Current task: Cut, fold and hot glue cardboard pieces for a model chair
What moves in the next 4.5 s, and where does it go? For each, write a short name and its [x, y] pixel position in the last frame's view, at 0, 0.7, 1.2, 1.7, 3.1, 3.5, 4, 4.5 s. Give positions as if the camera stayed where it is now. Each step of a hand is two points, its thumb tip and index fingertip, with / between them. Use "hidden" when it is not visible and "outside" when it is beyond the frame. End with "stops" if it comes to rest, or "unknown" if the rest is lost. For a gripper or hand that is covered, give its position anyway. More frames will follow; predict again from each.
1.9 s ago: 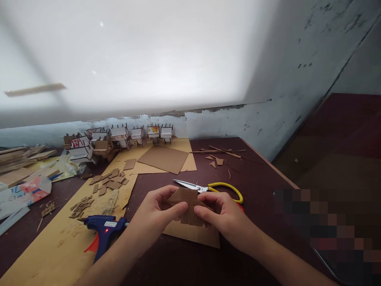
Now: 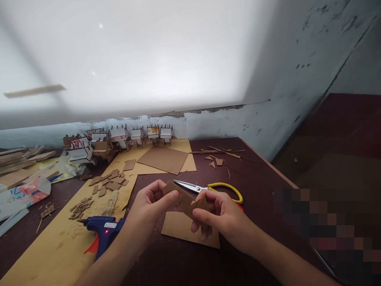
small notched cardboard piece: [177, 197] [178, 198] [179, 200] [183, 202] [184, 198] [183, 200] [185, 207] [185, 208]
small notched cardboard piece: [199, 209] [204, 194] [199, 196] [202, 193] [206, 192] [204, 190] [201, 194] [201, 194]
left hand: [178, 191]/[170, 198] [184, 197]/[176, 197] [190, 204]/[190, 203] [190, 210]/[194, 209] [189, 201]/[189, 208] [189, 204]/[185, 211] [189, 214]/[185, 219] [189, 210]/[182, 215]
right hand: [191, 211]/[195, 211] [199, 193]/[203, 198] [196, 198]/[197, 201] [199, 193]/[201, 199] [202, 191]/[205, 194] [203, 189]/[206, 193] [202, 192]/[206, 197] [201, 194]/[207, 200]

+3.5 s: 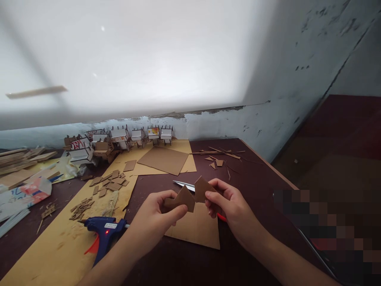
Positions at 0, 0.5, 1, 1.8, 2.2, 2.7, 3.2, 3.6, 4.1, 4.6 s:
small notched cardboard piece: [183, 201] [184, 207] [185, 209] [184, 202] [181, 198] stops
small notched cardboard piece: [204, 191] [201, 195] [201, 195] [197, 195] [198, 202] stops
left hand: [189, 205]/[185, 211] [189, 215]/[185, 220] [189, 211]/[182, 216] [190, 210]/[195, 208] [189, 199]/[191, 205] [189, 198]/[193, 205] [189, 198]/[193, 205] [190, 199]/[191, 206] [189, 200]/[191, 206] [189, 200]/[190, 209]
right hand: [203, 190]/[206, 194] [201, 193]/[206, 198] [200, 195]/[206, 201] [198, 197]/[198, 205] [192, 209]/[187, 211] [192, 211]/[192, 216] [191, 210]/[191, 216] stops

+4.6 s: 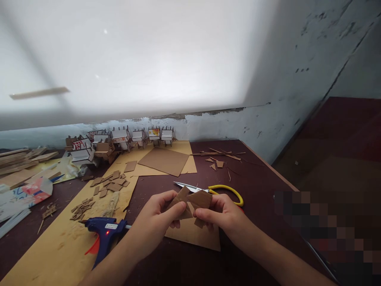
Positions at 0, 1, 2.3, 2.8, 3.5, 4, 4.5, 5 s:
small notched cardboard piece: [181, 202] [183, 206] [179, 198] [178, 206] [178, 206] [178, 209] [180, 215] [180, 216]
left hand: [189, 201]/[191, 210] [189, 206]/[190, 215] [187, 196]/[187, 201] [190, 204]/[183, 205] [191, 208]/[184, 207] [193, 211]/[186, 211] [194, 217]/[186, 220] [194, 218]/[190, 220]
right hand: [193, 211]/[191, 215] [197, 207]/[198, 217] [194, 219]/[197, 229] [197, 203]/[201, 216] [198, 205]/[204, 218] [197, 208]/[204, 222] [195, 215]/[199, 226] [194, 216]/[197, 226]

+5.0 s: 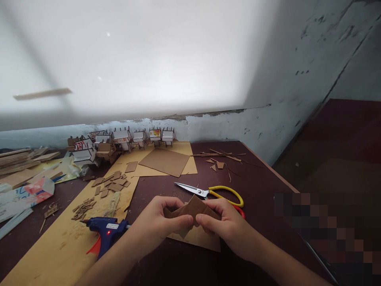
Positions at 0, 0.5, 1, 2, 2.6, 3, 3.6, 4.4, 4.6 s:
small notched cardboard piece: [180, 216] [180, 216] [180, 215] [174, 205] [147, 196] [171, 205] [177, 223] [182, 216] [182, 216]
small notched cardboard piece: [198, 209] [197, 209] [197, 208] [189, 200] [159, 194] [183, 203] [192, 209] [195, 216] [195, 217]
left hand: [194, 218]/[190, 221] [194, 218]/[189, 222] [195, 214]/[189, 219] [185, 201]/[181, 208] [162, 192]/[156, 200] [177, 204]/[170, 210] [180, 221]/[177, 209] [188, 213]/[180, 212] [191, 214]/[182, 213]
right hand: [195, 216]/[197, 226] [194, 217]/[199, 227] [195, 218]/[197, 228] [194, 210]/[193, 215] [193, 211]/[194, 218] [194, 205]/[192, 204] [192, 205]/[193, 206] [190, 216]/[189, 205] [189, 217]/[188, 205]

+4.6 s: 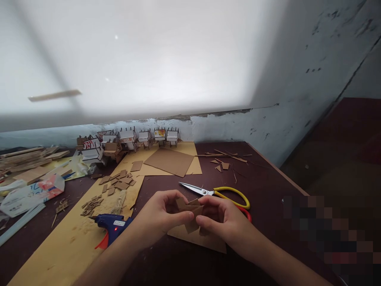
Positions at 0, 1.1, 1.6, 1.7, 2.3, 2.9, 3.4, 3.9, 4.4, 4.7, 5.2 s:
small notched cardboard piece: [188, 216] [191, 219] [191, 219] [191, 219] [190, 215] [191, 217] [193, 218] [191, 200] [192, 199] [192, 199] [194, 193]
small notched cardboard piece: [201, 217] [201, 217] [201, 217] [201, 217] [200, 213] [200, 216] [202, 216] [205, 209] [204, 209] stops
left hand: [196, 214]/[188, 213] [197, 234]/[203, 207] [199, 234]/[203, 206] [198, 233]/[203, 206] [198, 227]/[200, 201] [195, 229]/[201, 203] [197, 229]/[203, 204] [197, 208]/[195, 192] [194, 205]/[192, 187] stops
right hand: [194, 217]/[193, 205] [201, 204]/[199, 207] [200, 198]/[201, 210] [200, 199]/[202, 211] [203, 197]/[203, 213] [202, 196]/[202, 215] [201, 198]/[198, 217] [201, 199]/[195, 206] [202, 199]/[196, 201] stops

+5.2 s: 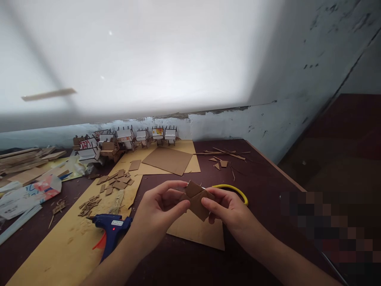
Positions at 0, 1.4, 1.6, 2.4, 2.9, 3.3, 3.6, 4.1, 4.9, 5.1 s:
small notched cardboard piece: [192, 191] [187, 192] [187, 192] [187, 192] [187, 193] [188, 193] [187, 192] [188, 207] [188, 213] [187, 212]
small notched cardboard piece: [201, 205] [195, 203] [195, 203] [193, 204] [193, 205] [194, 205] [193, 205] [203, 210] stops
left hand: [191, 201]/[190, 186] [185, 193]/[182, 188] [185, 194]/[183, 189] [186, 195]/[184, 189] [186, 194]/[184, 190] [186, 193]/[183, 189] [185, 194]/[183, 189] [194, 215]/[192, 214] [199, 225]/[197, 216] [197, 221]/[196, 211]
right hand: [200, 198]/[195, 198] [202, 198]/[194, 203] [201, 200]/[196, 206] [195, 205]/[196, 211] [196, 204]/[197, 212] [196, 205]/[198, 214] [195, 205]/[196, 213] [201, 201]/[203, 210] [198, 203]/[200, 211] [197, 204]/[198, 210]

